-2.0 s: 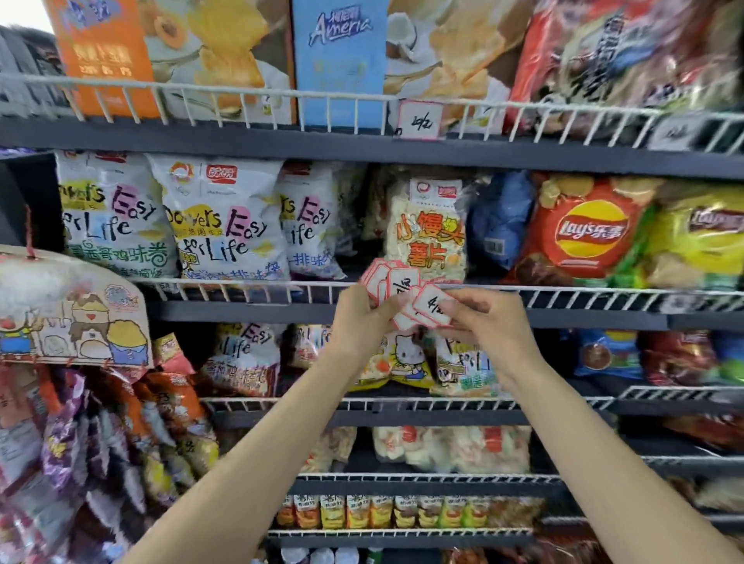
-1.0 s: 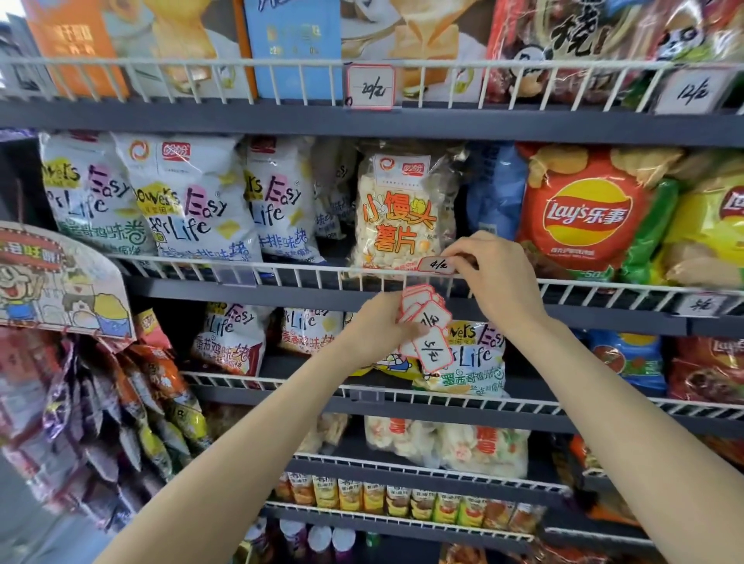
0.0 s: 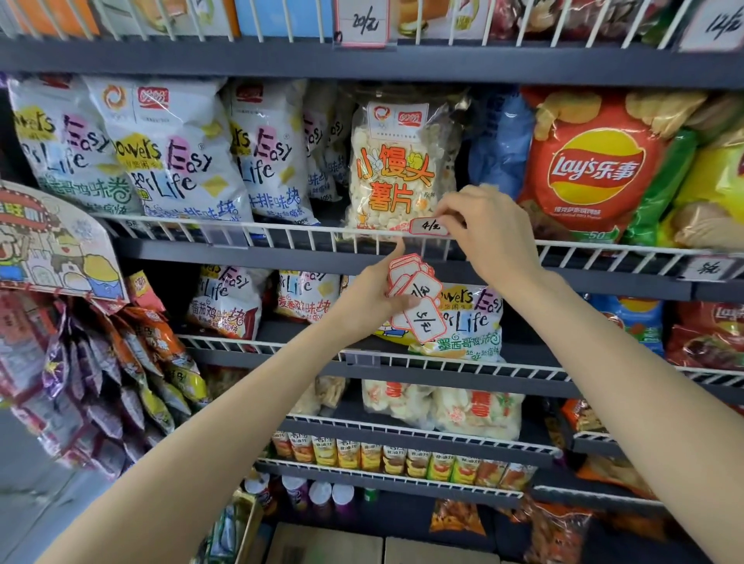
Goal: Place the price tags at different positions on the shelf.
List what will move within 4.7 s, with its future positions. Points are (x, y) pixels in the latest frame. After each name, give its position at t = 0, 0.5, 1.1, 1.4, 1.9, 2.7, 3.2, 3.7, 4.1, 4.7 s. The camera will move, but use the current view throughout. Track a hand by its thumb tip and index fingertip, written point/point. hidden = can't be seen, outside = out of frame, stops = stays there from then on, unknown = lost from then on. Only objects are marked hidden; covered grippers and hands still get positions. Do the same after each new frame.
stack of red-bordered price tags: (416, 295) (392, 283) (393, 282) (395, 282) (393, 273) (293, 245) (230, 243) (219, 232) (225, 235) (229, 232)
price tag marked 4: (429, 227) (431, 235) (425, 249) (423, 251) (424, 251) (442, 250) stops
left hand: (417, 295)/(401, 238) (394, 287)/(401, 247) (399, 284)/(402, 249) (400, 285)/(403, 251) (398, 275)/(396, 250) (287, 231)/(295, 233) (233, 237)/(231, 224) (209, 224)/(214, 222) (203, 210)/(221, 218) (228, 217)/(231, 218)
right hand: (442, 211)/(436, 211) (441, 219)/(433, 221) (445, 240)/(434, 232) (449, 261)/(439, 244) (435, 254)/(435, 237) (312, 261)/(319, 243) (262, 255)/(240, 226) (266, 240)/(270, 240) (272, 244)/(267, 242) (265, 248)/(257, 245)

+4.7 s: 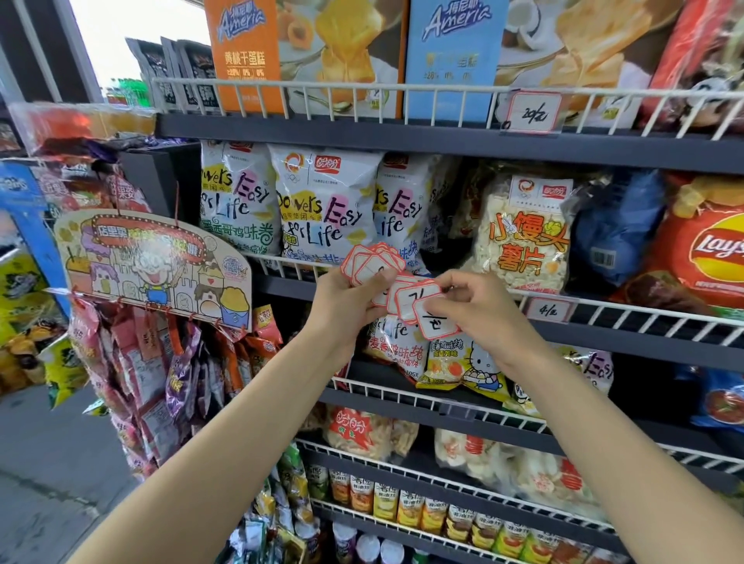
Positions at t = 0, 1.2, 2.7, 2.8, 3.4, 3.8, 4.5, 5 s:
left hand: (393, 270)/(397, 272) (374, 263)/(383, 258) (378, 277)/(377, 262) (381, 278)/(383, 264) (378, 271)/(387, 262) (371, 261)/(384, 261) (381, 268)/(382, 260) (376, 258)/(388, 260)
right hand: (422, 301)/(419, 298) (434, 279)/(448, 288) (422, 285)/(433, 276) (414, 285)/(424, 261) (412, 285)/(412, 279) (415, 282)/(414, 271) (410, 286)/(403, 283) (404, 284)/(397, 282)

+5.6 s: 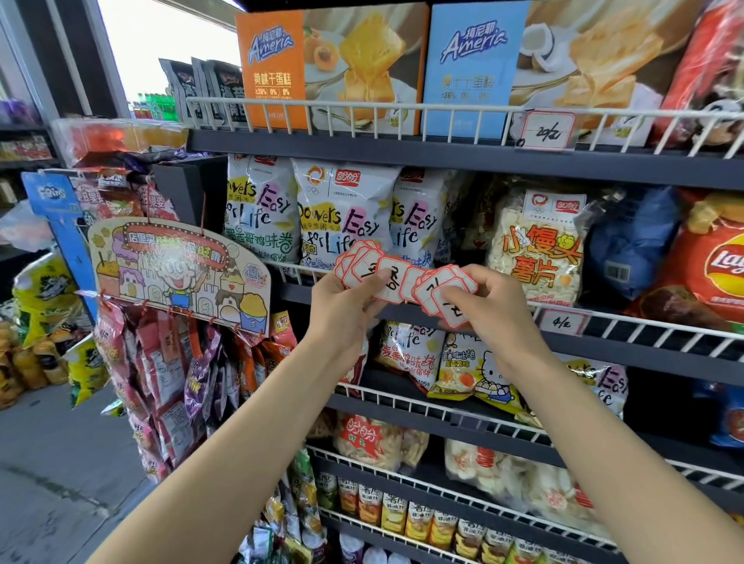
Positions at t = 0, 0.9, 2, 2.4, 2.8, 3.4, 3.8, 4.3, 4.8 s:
stack of red-bordered price tags: (401, 279) (409, 286) (406, 286) (412, 287) (408, 287) (406, 283) (394, 285) (361, 289) (306, 316)
left hand: (388, 275)/(384, 271) (374, 267)/(392, 270) (384, 272)/(398, 270) (381, 270)/(399, 273) (384, 277)/(390, 269) (366, 273)/(375, 262) (362, 280)/(371, 264) (352, 290)/(351, 275) (310, 313)/(309, 300)
right hand: (440, 290)/(436, 291) (438, 291)/(437, 281) (423, 289)/(420, 281) (432, 291)/(428, 288) (431, 291)/(430, 287) (441, 288)/(449, 288) (416, 289)/(423, 286) (370, 293)/(382, 289) (316, 314)/(314, 313)

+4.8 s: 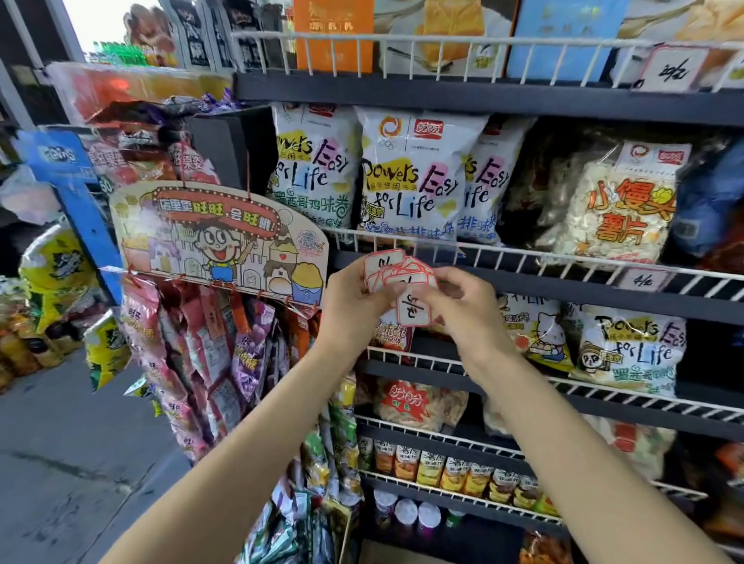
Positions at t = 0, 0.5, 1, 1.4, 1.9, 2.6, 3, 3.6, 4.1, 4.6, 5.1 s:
stack of red-bordered price tags: (401, 284) (393, 291) (401, 292) (431, 287) (406, 306) (405, 307) (415, 299) (426, 316) (462, 357) (514, 406) (519, 416)
price tag marked 5: hidden (427, 307) (457, 252) (452, 238) (435, 249) (437, 256) stops
price tag marked 5: (413, 306) (403, 313) (400, 313) (429, 308) (402, 324) (402, 324) (413, 317) (440, 339) (510, 365) (540, 367) (534, 372)
left hand: (404, 280)/(406, 267) (393, 293)/(395, 272) (398, 289)/(403, 272) (426, 284)/(415, 247) (405, 299)/(414, 247) (406, 299)/(412, 244) (412, 293)/(405, 248) (429, 315)/(438, 310) (460, 353)/(465, 358) (516, 405)/(503, 393) (520, 414)/(507, 378)
right hand: (411, 281)/(411, 281) (410, 290)/(421, 281) (466, 251)/(459, 249) (461, 226)/(454, 222) (444, 235)/(443, 236) (457, 267)/(448, 248) (448, 255)/(442, 242) (440, 329)/(445, 320) (515, 357)/(513, 347) (555, 366)/(546, 361) (550, 371)/(537, 363)

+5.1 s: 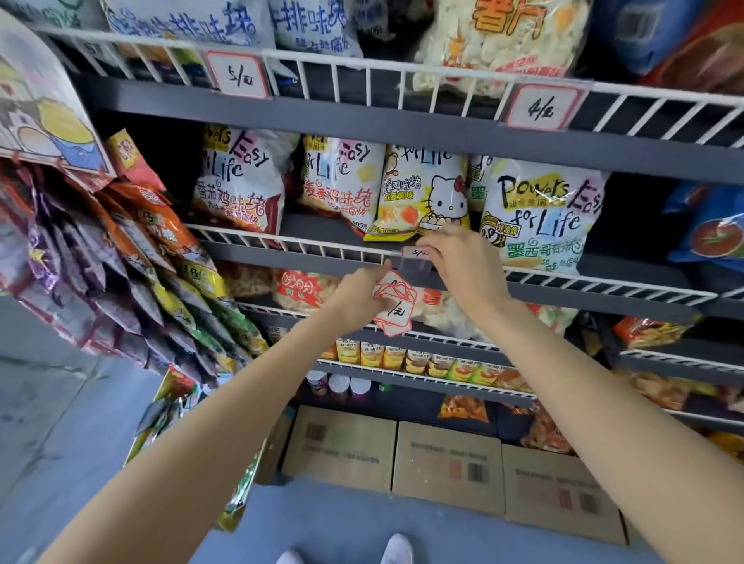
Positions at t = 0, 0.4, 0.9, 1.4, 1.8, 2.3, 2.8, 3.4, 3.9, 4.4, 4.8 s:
stack of red-bordered price tags: (394, 302) (377, 308) (377, 308) (377, 307) (382, 294) (470, 232) outside hidden outside hidden hidden
price tag marked 5: (417, 252) (407, 263) (405, 262) (400, 265) (403, 265) (413, 266) (413, 266) (413, 266) (413, 266) hidden hidden
price tag marked 7: hidden hidden hidden hidden hidden (488, 245) outside hidden outside hidden hidden
left hand: (392, 300)/(389, 261) (370, 303)/(386, 261) (371, 304)/(388, 261) (372, 304)/(388, 260) (379, 289)/(383, 254) (476, 238)/(485, 228) outside unknown
right hand: (429, 250)/(418, 241) (424, 276)/(416, 264) (438, 293)/(426, 269) (438, 306)/(423, 279) (433, 289)/(419, 259) (490, 262)/(503, 242) outside unknown

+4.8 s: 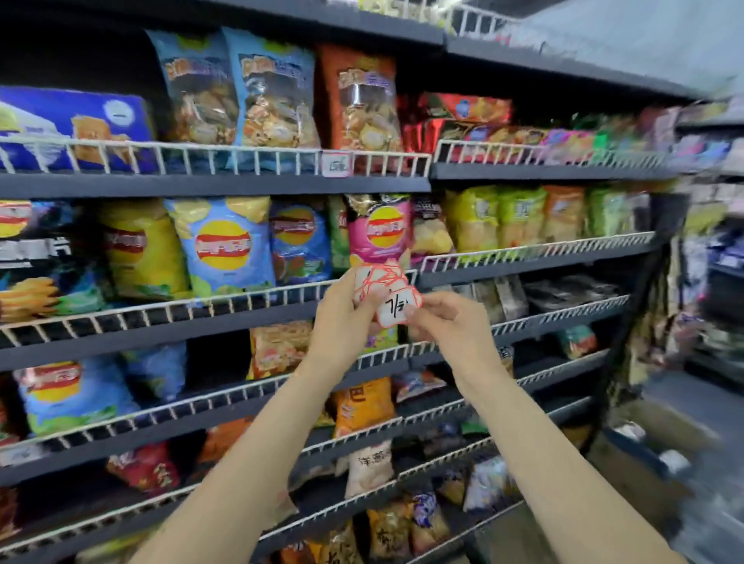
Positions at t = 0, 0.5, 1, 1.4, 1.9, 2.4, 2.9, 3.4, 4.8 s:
stack of red-bordered price tags: (386, 293) (504, 266) (537, 248) (566, 248) (569, 245) (563, 242) (571, 240) (562, 242) (562, 253)
price tag marked 7: (398, 306) (516, 278) (550, 260) (580, 260) (585, 256) (588, 251) (584, 249) (585, 247) (579, 242)
left hand: (384, 282)/(384, 269) (508, 264)/(509, 250) (543, 251)/(539, 238) (565, 247)/(566, 236) (569, 245)/(572, 235) (564, 242)/(561, 230) (575, 241)/(575, 230) (565, 244)/(562, 232) (564, 256)/(564, 246)
right hand: (405, 306)/(405, 304) (522, 274)/(524, 268) (552, 255)/(557, 250) (580, 256)/(584, 249) (587, 257)/(591, 250) (589, 249)/(589, 239) (584, 247)/(584, 249) (582, 249)/(589, 244) (579, 246)/(584, 240)

